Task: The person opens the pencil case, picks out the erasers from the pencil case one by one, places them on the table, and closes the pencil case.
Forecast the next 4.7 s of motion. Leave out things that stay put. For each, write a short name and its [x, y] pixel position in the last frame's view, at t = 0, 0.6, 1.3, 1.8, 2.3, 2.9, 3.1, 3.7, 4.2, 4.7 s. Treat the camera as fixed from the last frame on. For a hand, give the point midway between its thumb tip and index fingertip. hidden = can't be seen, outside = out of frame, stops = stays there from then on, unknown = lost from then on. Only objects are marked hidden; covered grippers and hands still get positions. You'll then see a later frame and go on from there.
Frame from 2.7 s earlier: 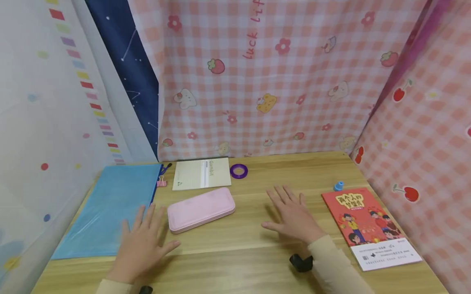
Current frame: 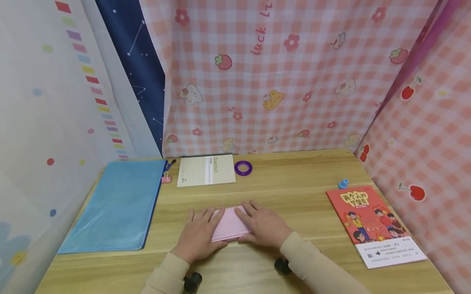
pink pencil case: [230, 224] [229, 223] [228, 224] [228, 217] stops
left hand: [225, 221] [223, 222] [202, 225] [205, 223] stops
right hand: [235, 220] [236, 220] [252, 205] [250, 183] [246, 176] [248, 179] [244, 196] [228, 216] stops

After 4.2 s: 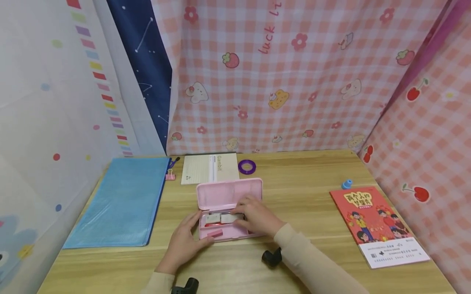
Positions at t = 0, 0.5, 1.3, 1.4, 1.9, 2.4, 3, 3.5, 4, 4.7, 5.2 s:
long white eraser: [231, 218] [231, 217] [299, 192] stops
off-white eraser: [213, 218] [213, 218] [213, 218] [213, 218] [213, 218] [213, 218] [213, 218] [212, 218] [212, 219] [262, 204] [296, 203]
right hand: [231, 215] [233, 215] [295, 189] [294, 189] [292, 190] [288, 188] [224, 212] [215, 214] [214, 215] [263, 201] [296, 199]

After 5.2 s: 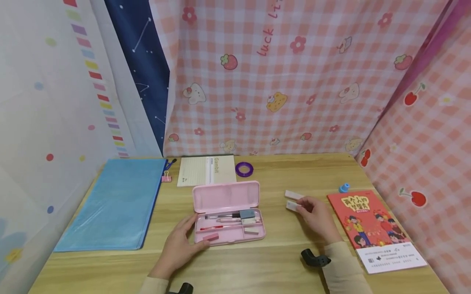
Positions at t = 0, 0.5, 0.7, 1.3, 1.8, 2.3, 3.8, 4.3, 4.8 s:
blue eraser: [247, 213] [247, 213] [247, 213] [247, 213] [247, 213] [247, 213] [245, 214] [244, 214] [260, 210]
right hand: [293, 202] [299, 202] [297, 203] [297, 199] [294, 200] [278, 199] [245, 211] [244, 212] [262, 204]

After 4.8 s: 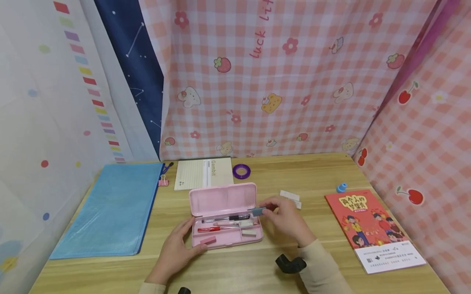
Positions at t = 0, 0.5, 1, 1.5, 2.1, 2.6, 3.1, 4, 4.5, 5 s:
blue eraser: [257, 212] [283, 209] stops
small white eraser: [246, 223] [246, 223] [246, 223] [246, 223] [246, 223] [245, 224] [245, 224] [287, 216] [293, 218] [293, 217]
right hand: [259, 206] [284, 203] [287, 205] [286, 207] [278, 206] [242, 219] [244, 219] [281, 214] [291, 213] [290, 216]

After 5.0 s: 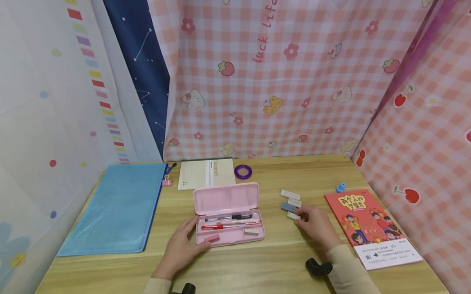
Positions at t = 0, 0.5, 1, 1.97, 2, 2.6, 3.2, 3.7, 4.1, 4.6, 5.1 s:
thin white eraser: [251, 231] [251, 231] [251, 231] [249, 232] [249, 232] [284, 222] [294, 224] [294, 222] stops
right hand: [291, 215] [291, 213] [283, 213] [246, 227] [246, 227] [278, 219] [291, 219] [290, 220] [290, 218] [290, 218] [283, 215]

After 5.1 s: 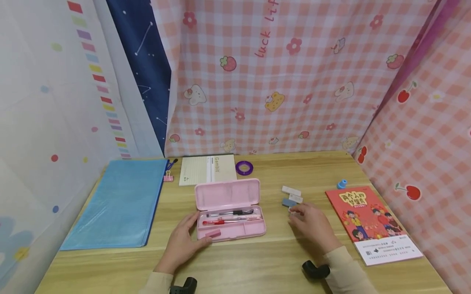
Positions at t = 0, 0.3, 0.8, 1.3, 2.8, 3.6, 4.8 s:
pink eraser: [213, 234] [213, 234] [212, 233] [232, 226] [300, 225] stops
right hand: [284, 211] [244, 217] [212, 229] [233, 221] [297, 222] [271, 193] [244, 219]

